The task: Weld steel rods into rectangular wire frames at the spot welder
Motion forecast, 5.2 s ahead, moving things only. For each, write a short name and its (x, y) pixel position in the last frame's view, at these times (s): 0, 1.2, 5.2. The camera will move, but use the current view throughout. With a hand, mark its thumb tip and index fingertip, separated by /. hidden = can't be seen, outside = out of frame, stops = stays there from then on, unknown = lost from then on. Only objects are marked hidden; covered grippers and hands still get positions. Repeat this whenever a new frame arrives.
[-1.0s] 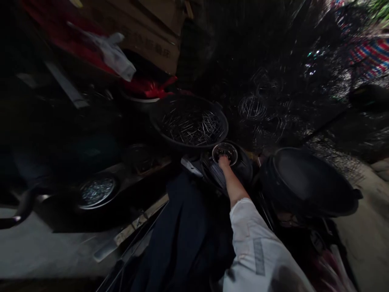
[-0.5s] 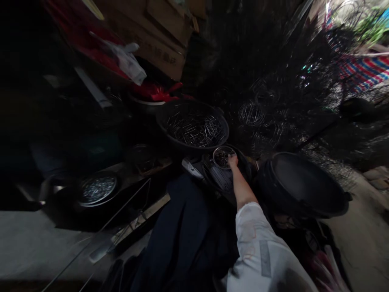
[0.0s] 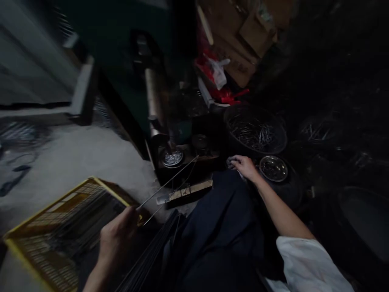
rectangular wire frame: (165, 188) (142, 193) (178, 169)
small metal piece: (232, 160) (167, 168) hidden
left hand: (135, 214)/(135, 220) (110, 236)/(118, 234) (144, 195)/(147, 193)
right hand: (232, 162)/(228, 160) (167, 165)/(173, 166) (258, 156)/(256, 157)

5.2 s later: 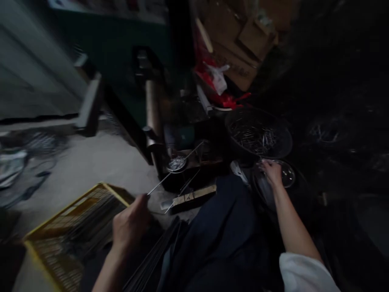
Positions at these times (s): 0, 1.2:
rectangular wire frame: (176, 177) (171, 163)
left hand: (142, 204)/(145, 202) (153, 186)/(159, 186)
right hand: (259, 161)/(257, 162) (165, 170)/(171, 170)

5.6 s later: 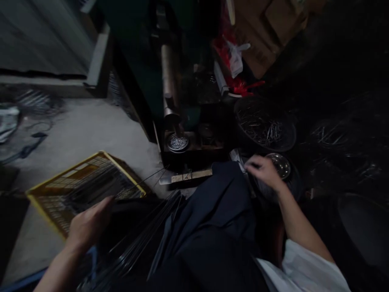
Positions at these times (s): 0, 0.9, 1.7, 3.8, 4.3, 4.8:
rectangular wire frame: hidden (109, 184) (137, 218) (191, 195) (190, 195) (194, 193)
small U-shaped wire bracket: hidden (249, 184) (187, 197) (188, 153) (188, 149) (191, 146)
left hand: (109, 209)/(114, 204) (83, 261)/(81, 247) (123, 290)/(110, 268) unknown
right hand: (247, 165)/(246, 167) (258, 177)/(257, 177) (187, 182)/(191, 182) (187, 141)/(194, 144) (187, 137)/(194, 140) (191, 132)/(197, 136)

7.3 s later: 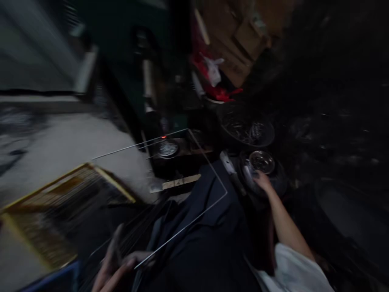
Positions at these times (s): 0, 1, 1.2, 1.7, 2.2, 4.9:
rectangular wire frame: (161, 191) (168, 175) (169, 173) (165, 170) (153, 148) hidden
small U-shaped wire bracket: (156, 147) (157, 136) (158, 135) (154, 130) (142, 115) hidden
straight steel rod: hidden (172, 172) (174, 170) (170, 164) (164, 152) hidden
left hand: (134, 257)/(119, 229) (135, 231)/(128, 208) (134, 228)/(129, 206) (129, 220)/(125, 200) (127, 195)/(119, 175) unknown
right hand: (253, 179)/(252, 175) (191, 213)/(175, 192) (193, 208)/(176, 188) (190, 203)/(172, 183) (179, 181)/(171, 164) (258, 163)/(258, 163)

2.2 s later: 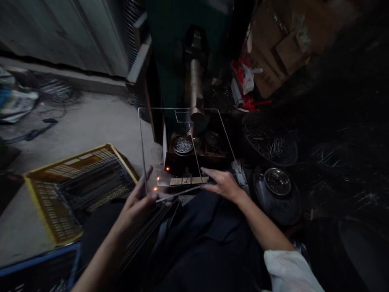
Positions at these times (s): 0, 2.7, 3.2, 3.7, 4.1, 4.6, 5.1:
rectangular wire frame: (187, 149) hidden hidden (195, 177) (186, 173) (172, 166) (171, 159)
small metal piece: hidden hidden hidden (239, 176) (201, 166) (189, 155) (188, 150)
right hand: (205, 188)/(200, 168) (277, 183)/(277, 183) (251, 188)/(252, 188) (242, 172)/(242, 175) (206, 161)/(206, 165) (192, 153)/(194, 155) (190, 147)/(193, 149)

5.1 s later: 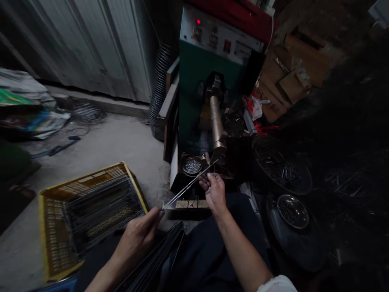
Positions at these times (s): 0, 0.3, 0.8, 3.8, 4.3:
rectangular wire frame: (190, 186) (191, 183) (191, 182) (190, 199) (189, 199)
left hand: (163, 217)/(161, 224) (164, 212)/(163, 218) (168, 207)/(163, 218) (169, 211)/(176, 203) (172, 210)/(176, 204)

